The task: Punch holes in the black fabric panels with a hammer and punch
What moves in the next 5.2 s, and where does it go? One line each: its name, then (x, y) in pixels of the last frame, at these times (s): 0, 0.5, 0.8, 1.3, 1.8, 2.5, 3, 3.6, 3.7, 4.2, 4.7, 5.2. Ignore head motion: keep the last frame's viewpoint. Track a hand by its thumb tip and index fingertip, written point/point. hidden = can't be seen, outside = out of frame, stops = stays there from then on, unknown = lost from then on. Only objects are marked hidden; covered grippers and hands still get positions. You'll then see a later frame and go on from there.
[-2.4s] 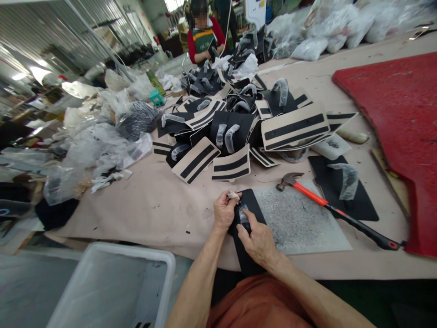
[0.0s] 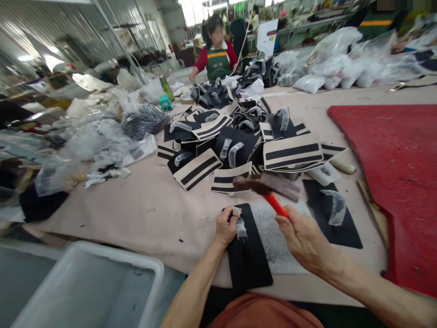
claw hammer with orange and black handle: (288, 221) (299, 232) (301, 228) (301, 228) (301, 228) (301, 228) (301, 228) (301, 228) (301, 228) (304, 229) (299, 224) (322, 215)
small punch wrapped in white tape: (236, 212) (236, 213) (238, 211) (206, 195) (216, 243) (222, 219) (235, 207) (236, 208) (236, 208) (238, 210) (241, 213) (241, 212)
black fabric panel with wrapped handle: (247, 246) (247, 246) (250, 246) (239, 240) (253, 243) (250, 245) (250, 247) stops
left hand: (237, 213)/(240, 210) (237, 213)/(239, 210) (237, 212)/(237, 205) (213, 195)/(209, 194) (217, 241)/(216, 236) (226, 222)/(225, 218) (239, 211)/(235, 201) (239, 210)/(236, 205) (239, 211)/(237, 206) (240, 213)/(241, 209) (241, 214)/(245, 210) (242, 215)/(246, 211)
right hand: (275, 218)/(278, 226) (287, 221)/(292, 234) (260, 242)/(246, 229) (239, 234)/(237, 228) (246, 229)/(257, 227) (241, 230)/(248, 220) (240, 231)/(245, 222) (239, 231)/(244, 223) (239, 232)/(244, 222) (292, 224)/(298, 222) (291, 220)/(294, 231) (300, 225)/(304, 231)

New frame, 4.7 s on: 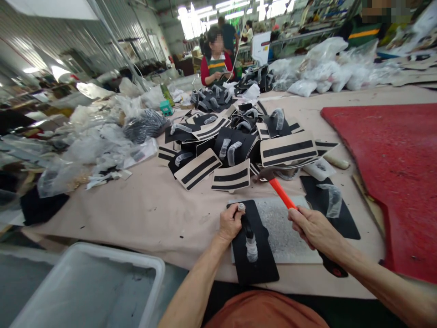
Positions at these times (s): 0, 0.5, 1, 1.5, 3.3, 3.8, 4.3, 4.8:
claw hammer with orange and black handle: (296, 214) (316, 200) (292, 225) (288, 216) hidden (298, 227) stops
small punch wrapped in white tape: (241, 209) (241, 208) (242, 211) (242, 207) (138, 285) (202, 214) (231, 199) (233, 199)
black fabric panel with wrapped handle and striped back: (231, 177) (231, 177) (231, 177) (231, 177) (231, 177) (248, 231) (248, 238) (250, 238)
left hand: (242, 210)/(245, 206) (242, 211)/(245, 207) (242, 212)/(247, 208) (245, 212)/(246, 203) (155, 268)/(155, 276) (210, 212)/(207, 208) (236, 200)/(235, 199) (238, 201)/(237, 199)
right hand: (289, 211)/(293, 222) (296, 211)/(301, 217) (288, 222)/(295, 229) (277, 225)/(276, 214) (240, 170)/(241, 175) (272, 258)/(252, 241) (264, 276)/(251, 254) (240, 238)/(239, 220)

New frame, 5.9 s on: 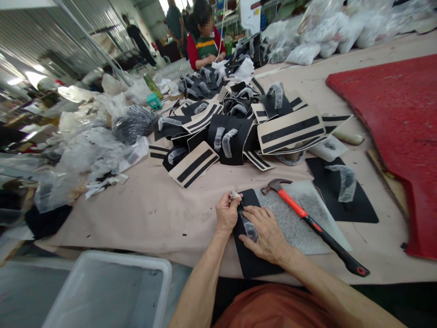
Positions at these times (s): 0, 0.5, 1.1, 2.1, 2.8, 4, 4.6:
claw hammer with orange and black handle: (307, 218) (304, 215) (292, 197) (296, 203) (302, 205) stops
small punch wrapped in white tape: (235, 196) (238, 198) (242, 197) (241, 199) (199, 183) (235, 193) (235, 196)
left hand: (239, 198)/(240, 195) (240, 200)/(244, 197) (242, 201)/(246, 198) (242, 202)/(246, 199) (208, 179)/(210, 182) (238, 196)/(237, 194) (238, 198)/(239, 195)
right hand: (244, 235)/(242, 215) (282, 216)/(283, 205) (280, 202)/(286, 209) (286, 202)/(295, 213) (258, 228)/(248, 229) (247, 223)/(246, 212) (244, 221)/(245, 213)

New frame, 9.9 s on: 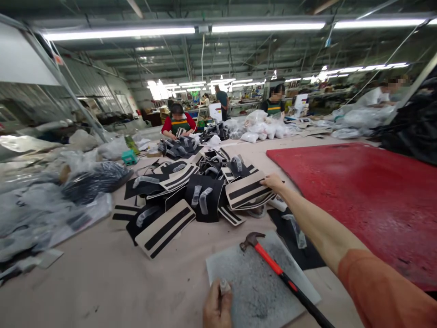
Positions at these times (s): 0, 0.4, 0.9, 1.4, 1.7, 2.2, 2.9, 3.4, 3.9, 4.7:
claw hammer with orange and black handle: (281, 274) (281, 274) (281, 274) (281, 274) (281, 274) (281, 274) (281, 274) (281, 274) (285, 291) (250, 245)
small punch wrapped in white tape: (225, 287) (207, 283) (204, 270) (205, 266) (208, 254) (208, 259) (209, 260) (211, 258) (215, 260) (216, 261)
black fabric panel with wrapped handle and striped back: hidden (245, 221) (233, 311) (235, 308) stops
left hand: (228, 288)/(229, 288) (209, 280)/(212, 281) (208, 268)/(210, 265) (208, 265)/(210, 263) (212, 257)/(208, 252) (212, 259)/(208, 256) (212, 260)/(208, 257) (213, 262)/(212, 257) (216, 263)/(219, 257) (217, 264)/(220, 257)

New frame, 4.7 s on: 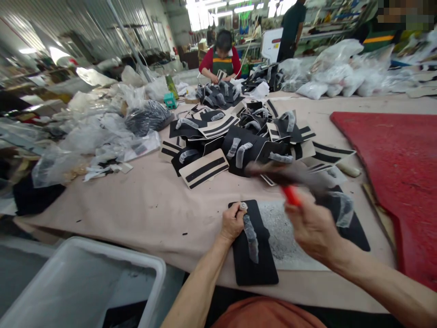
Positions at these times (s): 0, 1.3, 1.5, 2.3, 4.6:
claw hammer with orange and black handle: (298, 206) (308, 233) (308, 233) (308, 233) (293, 227)
small punch wrapped in white tape: (243, 208) (198, 202) (187, 205) (236, 203) (245, 212)
black fabric panel with wrapped handle and striped back: (253, 242) (241, 228) (252, 208) (254, 246) (258, 247)
left hand: (244, 210)/(248, 206) (202, 199)/(199, 201) (192, 202)/(190, 203) (240, 205)/(240, 202) (246, 212)/(250, 210)
right hand: (288, 206)/(289, 213) (248, 219)/(241, 215) (247, 207)/(251, 203) (246, 234)/(251, 220) (296, 222)/(304, 231)

